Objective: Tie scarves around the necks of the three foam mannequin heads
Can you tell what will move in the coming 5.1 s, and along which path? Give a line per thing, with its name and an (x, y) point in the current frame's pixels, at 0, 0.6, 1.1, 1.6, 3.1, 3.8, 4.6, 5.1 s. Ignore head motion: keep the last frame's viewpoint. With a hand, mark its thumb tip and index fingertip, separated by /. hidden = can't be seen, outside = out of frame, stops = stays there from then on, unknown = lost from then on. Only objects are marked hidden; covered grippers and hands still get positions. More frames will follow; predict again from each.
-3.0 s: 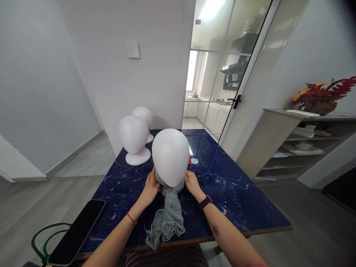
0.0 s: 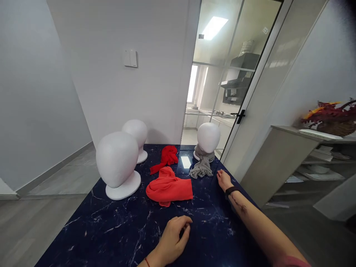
white foam mannequin head: (118, 163) (118, 163) (118, 163) (118, 163) (135, 175) (157, 194) (156, 191) (156, 196)
coral red scarf: (169, 188) (169, 188) (169, 188) (167, 189) (199, 205) (198, 203) (200, 204) (214, 206)
left hand: (189, 228)/(194, 227) (174, 233)/(179, 237) (159, 220)/(165, 219) (136, 206)/(141, 202) (143, 199)/(125, 190) (168, 218)/(143, 208) (168, 218)/(149, 203) (167, 247)/(138, 220)

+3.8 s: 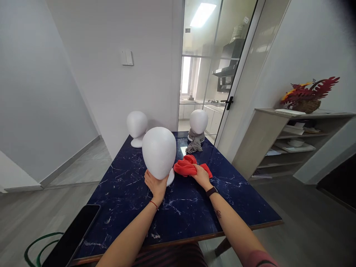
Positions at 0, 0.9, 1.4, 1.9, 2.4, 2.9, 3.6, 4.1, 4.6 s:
coral red scarf: (190, 167) (190, 166) (198, 163) (164, 225) (181, 207) (169, 181) (174, 190) (175, 195) (178, 191)
left hand: (168, 172)/(151, 167) (167, 172)/(154, 165) (167, 184)/(148, 172) (156, 240)/(157, 231) (155, 236)/(159, 200) (147, 193)/(147, 179) (126, 209)/(134, 195) (138, 217)/(143, 204) (137, 212)/(141, 202)
right hand: (191, 172)/(192, 165) (192, 170)/(192, 164) (210, 159)/(200, 157) (176, 234)/(174, 212) (191, 190)/(186, 185) (189, 177)/(182, 170) (221, 171)/(216, 160) (201, 184)/(192, 172) (204, 187)/(201, 188)

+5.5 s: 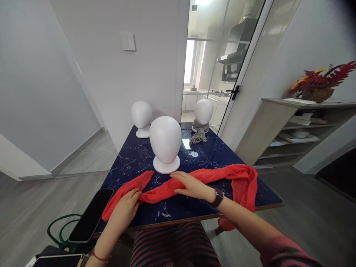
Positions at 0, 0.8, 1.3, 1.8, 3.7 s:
coral red scarf: (189, 178) (186, 188) (183, 178) (179, 126) (178, 179)
left hand: (136, 202)/(143, 193) (173, 206)/(175, 180) (143, 185)/(148, 197) (121, 146)/(117, 152) (171, 170)/(173, 169)
right hand: (177, 192)/(171, 175) (183, 177)/(181, 181) (217, 176)/(210, 176) (226, 117)/(224, 123) (174, 168)/(172, 173)

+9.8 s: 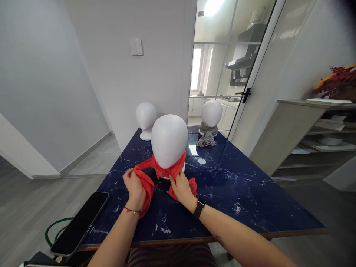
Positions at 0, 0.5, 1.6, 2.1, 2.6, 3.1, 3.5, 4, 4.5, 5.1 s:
coral red scarf: (165, 172) (167, 181) (169, 184) (171, 179) (167, 184) (168, 183) (168, 183) (168, 183) (169, 179) (171, 176)
left hand: (137, 170)/(133, 168) (167, 176)/(168, 176) (173, 177)/(174, 184) (170, 180)/(171, 175) (171, 175)/(169, 181) (167, 178)/(168, 179) (171, 180)/(171, 179) (168, 173)/(171, 174) (168, 175)/(164, 177) (169, 174)/(172, 179)
right hand: (172, 175)/(171, 173) (171, 177)/(170, 175) (177, 172)/(174, 175) (180, 182)/(179, 178) (172, 197)/(169, 198) (175, 186)/(172, 189) (175, 177)/(172, 177) (175, 175)/(175, 174) (178, 173)/(177, 170) (178, 172)/(176, 168)

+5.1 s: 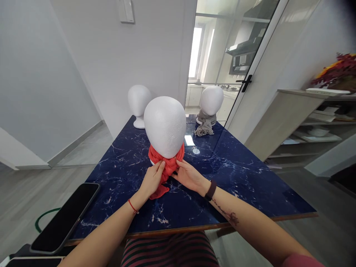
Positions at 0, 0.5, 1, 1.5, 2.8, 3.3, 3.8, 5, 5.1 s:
left hand: (166, 163)/(169, 169) (167, 171)/(170, 163) (168, 171)/(170, 163) (161, 169)/(164, 159) (161, 171)/(163, 161) (153, 163)/(153, 159) (158, 166)/(158, 168) (159, 170)/(167, 172) (164, 171)/(172, 182)
right hand: (176, 161)/(173, 158) (175, 164)/(176, 159) (172, 169)/(170, 168) (167, 181)/(168, 170) (181, 168)/(178, 167) (191, 149)/(191, 151) (194, 156)/(191, 155) (172, 165)/(169, 170) (175, 162)/(172, 170)

